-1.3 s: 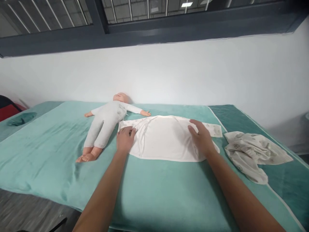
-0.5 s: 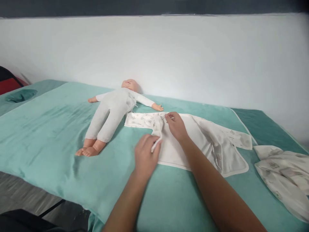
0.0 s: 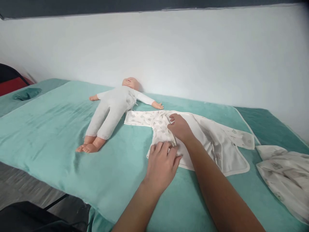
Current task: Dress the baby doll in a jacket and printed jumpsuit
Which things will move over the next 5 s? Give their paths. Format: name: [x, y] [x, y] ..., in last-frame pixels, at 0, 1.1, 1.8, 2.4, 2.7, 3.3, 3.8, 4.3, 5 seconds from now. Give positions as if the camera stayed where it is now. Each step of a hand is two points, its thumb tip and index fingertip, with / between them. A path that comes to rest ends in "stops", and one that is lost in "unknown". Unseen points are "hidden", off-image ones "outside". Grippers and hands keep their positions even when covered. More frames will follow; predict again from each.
white printed baby jacket: [196, 137] [184, 144] [190, 135] [191, 134] [191, 134] [187, 140] [185, 139] [182, 139] [182, 139]
left hand: [179, 156]/[177, 151] [171, 151]/[173, 152] [155, 149]/[159, 144] [158, 152]/[162, 150] [167, 155]/[171, 153] [170, 156]/[175, 154] stops
right hand: [170, 125]/[169, 118] [177, 116]/[175, 113] [156, 125]/[156, 116] [156, 127]/[157, 117] [169, 151]/[166, 136] [219, 178]/[219, 179] [219, 124]/[220, 124] [217, 119]/[216, 118] [200, 129]/[201, 121]

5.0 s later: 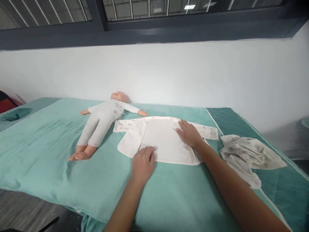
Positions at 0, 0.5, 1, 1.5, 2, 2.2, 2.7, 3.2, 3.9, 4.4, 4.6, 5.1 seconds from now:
baby doll with white cloth body: [106, 114] [106, 114] [106, 114] [104, 116] [159, 122] [168, 129] [168, 134] [171, 128] [175, 128] [174, 130] [173, 130] [170, 133]
white printed baby jacket: [165, 140] [162, 143] [162, 143] [162, 143] [162, 143] [162, 143] [162, 143] [149, 145] [146, 143] [145, 146] [145, 146] [145, 141]
left hand: [151, 153]/[155, 150] [133, 151]/[139, 149] [89, 125]/[90, 123] [92, 115]/[100, 119] [149, 124]/[153, 120] [160, 134]/[161, 129] [150, 131]/[155, 135] [142, 129]/[141, 127] [131, 124]/[133, 125] [139, 124]/[139, 127] [140, 124]/[141, 126] [135, 126]/[134, 127]
right hand: [178, 130]/[179, 123] [182, 155]/[182, 141] [128, 113]/[134, 109] [109, 99]/[114, 102] [161, 97]/[163, 101] [169, 107]/[172, 106] [149, 114]/[152, 110] [137, 120]/[141, 117] [136, 125]/[142, 123] [141, 124]/[142, 121] [143, 120]/[142, 116] [175, 116]/[176, 111]

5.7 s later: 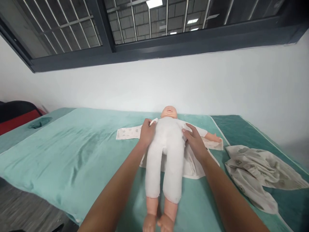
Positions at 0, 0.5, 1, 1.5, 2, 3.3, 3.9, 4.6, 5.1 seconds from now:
baby doll with white cloth body: [167, 140] [160, 142] [164, 144] [164, 144] [161, 130] [159, 144] [156, 149] stops
white printed baby jacket: [188, 161] [183, 161] [152, 145] [152, 150] [152, 150] [189, 147] [164, 141] [162, 140] [162, 138]
left hand: [154, 122]/[152, 126] [157, 122]/[154, 125] [151, 131]/[153, 131] [173, 121]/[174, 118] [187, 131]/[190, 130] [173, 132]/[177, 125] [158, 118]/[158, 119] [159, 120]/[157, 122] [158, 119]/[157, 121]
right hand: [183, 130]/[185, 124] [175, 132]/[176, 126] [175, 132]/[176, 126] [174, 133]/[177, 131] [174, 136]/[173, 135] [210, 121]/[201, 125] [176, 141]/[170, 135] [165, 158]/[171, 152] [165, 151]/[167, 155]

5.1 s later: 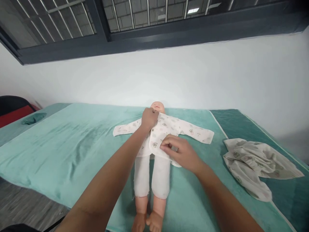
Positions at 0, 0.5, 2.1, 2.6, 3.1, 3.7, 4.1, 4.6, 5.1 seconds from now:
baby doll with white cloth body: [154, 142] [154, 142] [154, 142] [159, 141] [164, 134] stops
white printed baby jacket: [161, 132] [157, 135] [155, 136] [160, 133] [165, 128] [164, 128] [164, 128] [164, 127] [187, 135]
left hand: [156, 114]/[155, 116] [138, 135]/[139, 132] [130, 151]/[131, 145] [147, 128]/[152, 127] [152, 121]/[157, 121] [147, 133]/[147, 129] [144, 148]/[144, 140] [146, 137]/[149, 135] [133, 128]/[138, 128]
right hand: [164, 145]/[166, 149] [193, 131]/[194, 138] [187, 159]/[182, 149] unknown

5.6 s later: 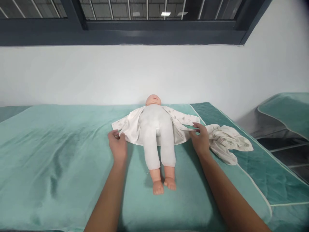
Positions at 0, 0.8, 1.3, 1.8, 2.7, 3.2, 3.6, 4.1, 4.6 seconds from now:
white printed baby jacket: [179, 128] [182, 128] [183, 127] [179, 125] [185, 124] [190, 135] stops
white printed baby pants (jumpsuit): [226, 141] [226, 141] [226, 141] [226, 141] [226, 141] [220, 141] [216, 144] [203, 152] [140, 168]
left hand: [122, 134]/[118, 131] [120, 136]/[119, 131] [132, 139]/[137, 139] [133, 139]/[136, 140] [130, 139]/[135, 139] [130, 139]/[135, 139] [135, 146]/[141, 146] [180, 163]/[176, 139] unknown
right hand: [190, 131]/[193, 125] [204, 138]/[205, 134] [186, 129]/[185, 122] [182, 113]/[180, 114] [186, 121]/[187, 121] [219, 131]/[225, 138] unknown

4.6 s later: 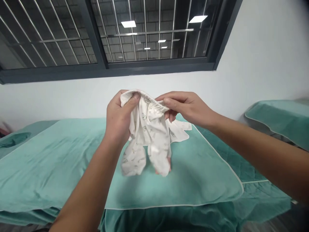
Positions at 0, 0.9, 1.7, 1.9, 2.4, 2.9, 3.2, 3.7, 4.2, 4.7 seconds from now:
white printed baby pants (jumpsuit): [147, 129] [153, 147] [152, 151] [155, 147] [158, 148] [165, 166] [167, 172] [167, 171] [168, 150] [166, 143]
left hand: [138, 95]/[138, 98] [152, 125]/[155, 125] [154, 138]/[157, 136] [152, 137]/[156, 134] [158, 138]/[163, 139] [167, 154]/[168, 154] [166, 161]/[165, 163] [172, 158]/[169, 161] [170, 142]/[169, 139] [166, 132]/[164, 131]
right hand: [163, 104]/[156, 103] [153, 140]/[153, 142] [153, 130]/[149, 131] [156, 127]/[150, 129] [162, 127]/[157, 127] [169, 156]/[165, 158] [169, 162]/[167, 163] [175, 158]/[173, 155] [176, 139]/[174, 138] [171, 133]/[172, 134]

